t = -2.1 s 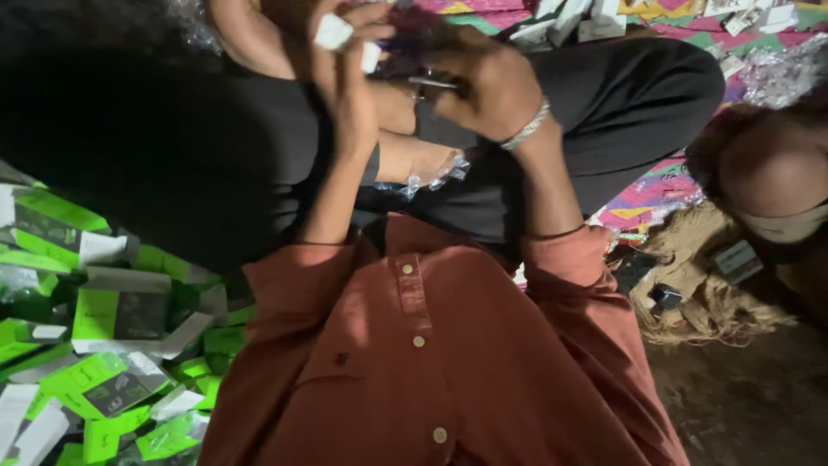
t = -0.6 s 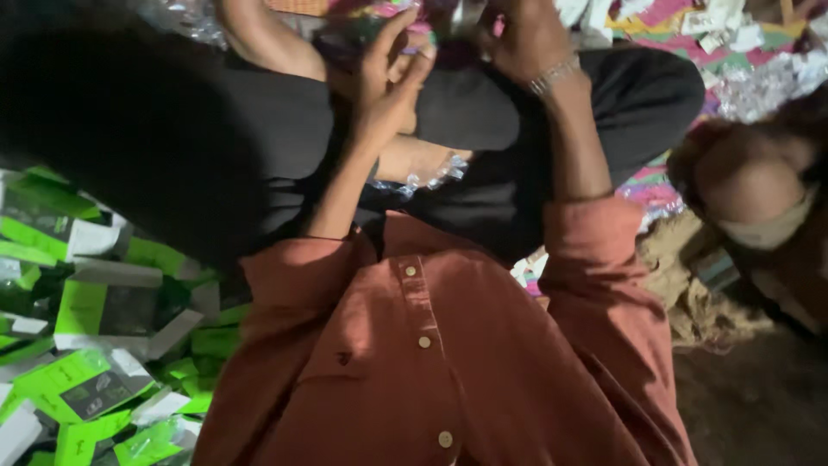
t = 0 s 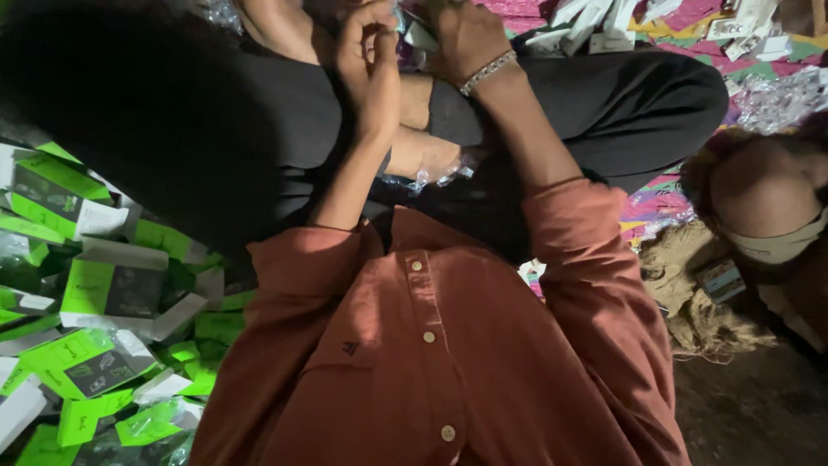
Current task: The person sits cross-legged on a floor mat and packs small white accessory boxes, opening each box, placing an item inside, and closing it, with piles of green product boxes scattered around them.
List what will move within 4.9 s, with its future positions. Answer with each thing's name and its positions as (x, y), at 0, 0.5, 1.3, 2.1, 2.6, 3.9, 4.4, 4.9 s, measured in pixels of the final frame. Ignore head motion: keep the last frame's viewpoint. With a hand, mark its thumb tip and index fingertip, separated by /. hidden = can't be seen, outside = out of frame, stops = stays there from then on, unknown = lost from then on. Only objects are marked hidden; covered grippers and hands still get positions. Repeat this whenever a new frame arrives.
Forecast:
small metal blade tool: (414, 17) (450, 54) (440, 39) (436, 53) (424, 72) (464, 25) (431, 41) (424, 52)
white plastic switch: (417, 35) (414, 31) (405, 42) (408, 50) (378, 35) (397, 45) (395, 46) (401, 51)
left hand: (390, 15)/outside (427, 33)/(425, 11) (390, 32)/(396, 4) (390, 24)/(413, 17) (357, 9)/(384, 2) (380, 4)/(403, 0) (376, 4)/(397, 2) (385, 11)/(402, 21)
right hand: (419, 44)/(426, 1) (447, 77)/(444, 46) (456, 67)/(447, 30) (454, 83)/(450, 76) (455, 101)/(456, 93) (466, 55)/(470, 30) (446, 79)/(440, 30) (444, 97)/(428, 47)

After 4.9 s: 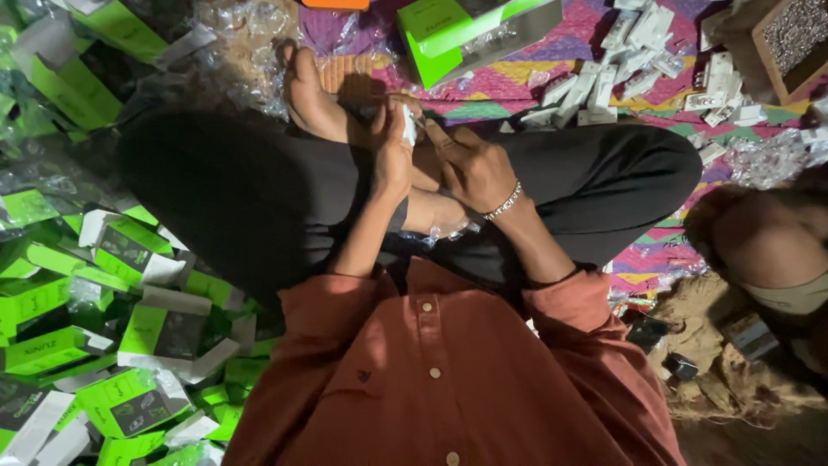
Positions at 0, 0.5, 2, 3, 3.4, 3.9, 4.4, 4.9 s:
small metal blade tool: (426, 126) (445, 118) (470, 122) (445, 122) (446, 125) (448, 128) (463, 117) (478, 106)
white plastic switch: (408, 126) (411, 126) (422, 128) (424, 115) (411, 114) (418, 116) (430, 118) (435, 125)
left hand: (394, 97)/(409, 103) (392, 98)/(410, 95) (429, 112)/(423, 102) (431, 115)/(425, 87) (405, 106)/(402, 84) (426, 118)/(420, 94) (438, 124)/(428, 105) (439, 127)/(431, 107)
right hand: (444, 160)/(428, 121) (445, 140)/(451, 129) (456, 117)/(457, 114) (434, 135)/(441, 127) (472, 116)/(463, 111) (432, 134)/(434, 129) (451, 125)/(460, 119) (461, 129)/(451, 129)

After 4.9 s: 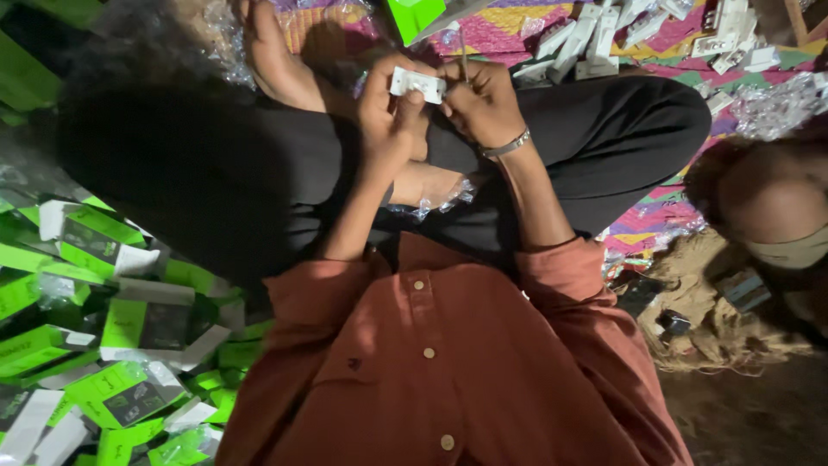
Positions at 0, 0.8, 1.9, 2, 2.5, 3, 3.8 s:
small metal blade tool: (464, 62) hidden hidden (482, 52) (444, 102) hidden hidden
white plastic switch: (418, 87) (415, 73) (440, 82) (439, 84) (399, 50) (449, 91) hidden
clear plastic wrapper: hidden hidden (455, 69) (463, 57) (424, 104) hidden hidden
left hand: (422, 89)/(413, 66) (438, 89)/(427, 52) (438, 100)/(443, 53) (435, 107)/(441, 49) (404, 62)/(416, 55) (459, 120)/(436, 105) (390, 83)/(401, 65)
right hand: (447, 89)/(436, 90) (460, 84)/(460, 80) (473, 56)/(481, 54) (487, 46)/(491, 46) (453, 117)/(458, 95) (449, 97)/(452, 82) (536, 43)/(549, 10)

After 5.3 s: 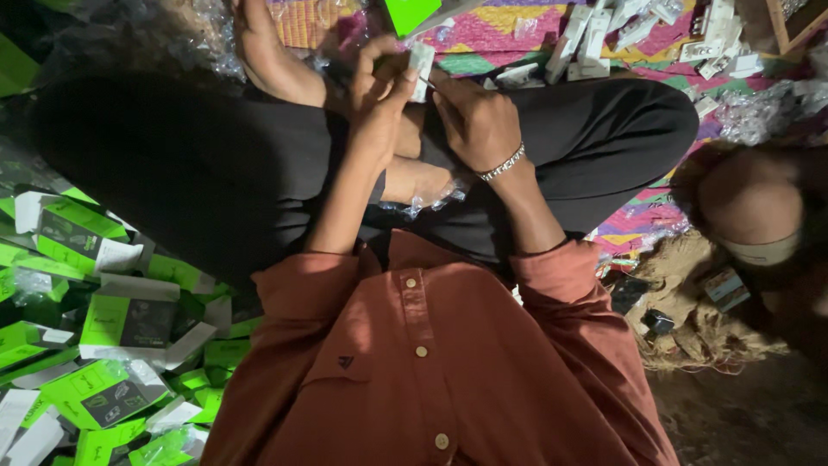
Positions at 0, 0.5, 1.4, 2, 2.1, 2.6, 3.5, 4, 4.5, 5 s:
small metal blade tool: (428, 83) (427, 78) (416, 96) (424, 94) (422, 93) (462, 59) (457, 63) (479, 53) (462, 65) (446, 71)
white plastic switch: (419, 71) (407, 85) (395, 86) (408, 92) (410, 90) (416, 79) (420, 78) (434, 79) (418, 87) (424, 101)
left hand: (416, 74)/(398, 43) (395, 72)/(404, 54) (376, 61)/(392, 57) (394, 67)/(418, 67) (400, 72)/(422, 69) (416, 83)/(410, 53) (421, 89)/(414, 64) (416, 71)/(430, 68) (418, 78)/(410, 52) (447, 105)/(443, 80)
right hand: (438, 94)/(433, 69) (428, 94)/(429, 74) (430, 117)/(425, 97) (420, 105)/(424, 91) (423, 103)/(426, 85) (450, 73)/(454, 75) (445, 79)/(442, 70) (461, 73)/(454, 72) (446, 80)/(450, 82) (460, 74)/(459, 75)

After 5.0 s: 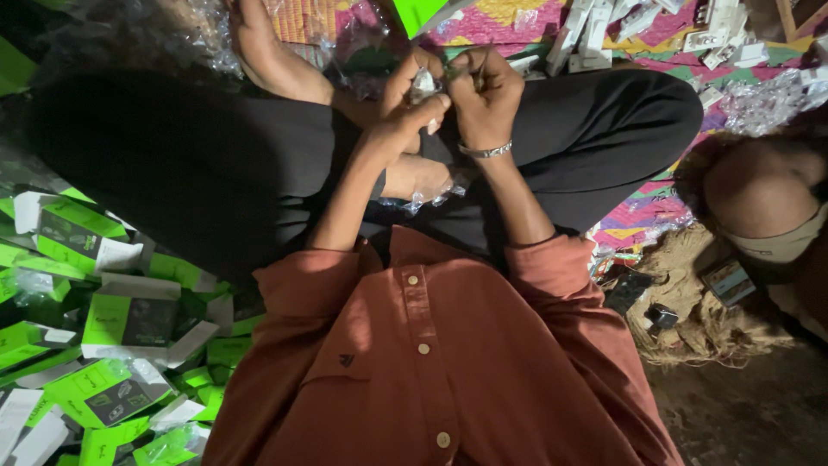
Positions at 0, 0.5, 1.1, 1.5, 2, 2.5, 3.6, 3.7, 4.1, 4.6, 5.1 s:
small metal blade tool: (446, 65) (535, 48) (493, 67) (466, 78) hidden hidden hidden hidden hidden hidden (520, 40)
white plastic switch: (424, 96) (453, 85) (395, 65) (435, 117) (428, 88) hidden hidden hidden hidden hidden hidden
clear plastic wrapper: hidden (479, 65) (439, 94) hidden hidden hidden hidden hidden hidden hidden hidden
left hand: (447, 100)/(444, 74) (453, 98)/(460, 67) (387, 65)/(394, 36) (434, 100)/(420, 36) (410, 75)/(410, 25) (406, 69)/(426, 45) (427, 76)/(432, 50) (428, 76)/(434, 50) (432, 76)/(437, 51) (427, 79)/(430, 50) (425, 84)/(454, 78)
right hand: (461, 67)/(460, 68) (504, 49)/(498, 53) (458, 91)/(447, 66) (436, 94)/(440, 92) (439, 83)/(445, 53) (665, 22)/(673, 0) (476, 39)/(474, 3) (475, 38)/(471, 3) (541, 33)/(548, 21) (522, 42)/(538, 12) (502, 79)/(513, 60)

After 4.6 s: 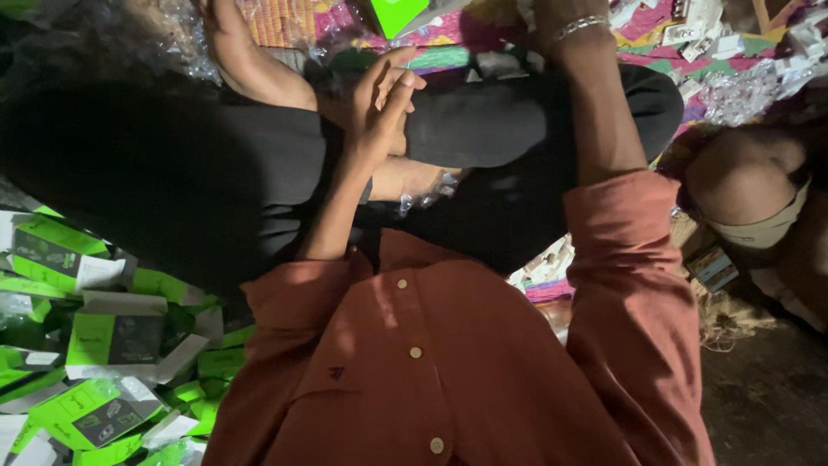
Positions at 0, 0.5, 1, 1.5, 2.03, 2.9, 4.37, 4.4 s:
small metal blade tool: hidden (501, 35) (400, 104) (397, 128) (399, 114) (386, 111) (425, 57) (426, 58)
white plastic switch: hidden (399, 126) (379, 109) (382, 109) (380, 113) (376, 120) (393, 67) (394, 66)
left hand: (409, 78)/(411, 49) (407, 84)/(437, 76) (371, 71)/(385, 46) (372, 79)/(388, 67) (370, 85)/(378, 46) (374, 89)/(379, 50) (394, 78)/(383, 41) (396, 79)/(387, 46)
right hand: (504, 37)/(519, 6) (485, 76)/(495, 56) (413, 116)/(405, 100) (417, 144)/(403, 126) (396, 126)/(402, 107) (389, 129)/(396, 113) (418, 67)/(418, 70) (418, 67)/(419, 70)

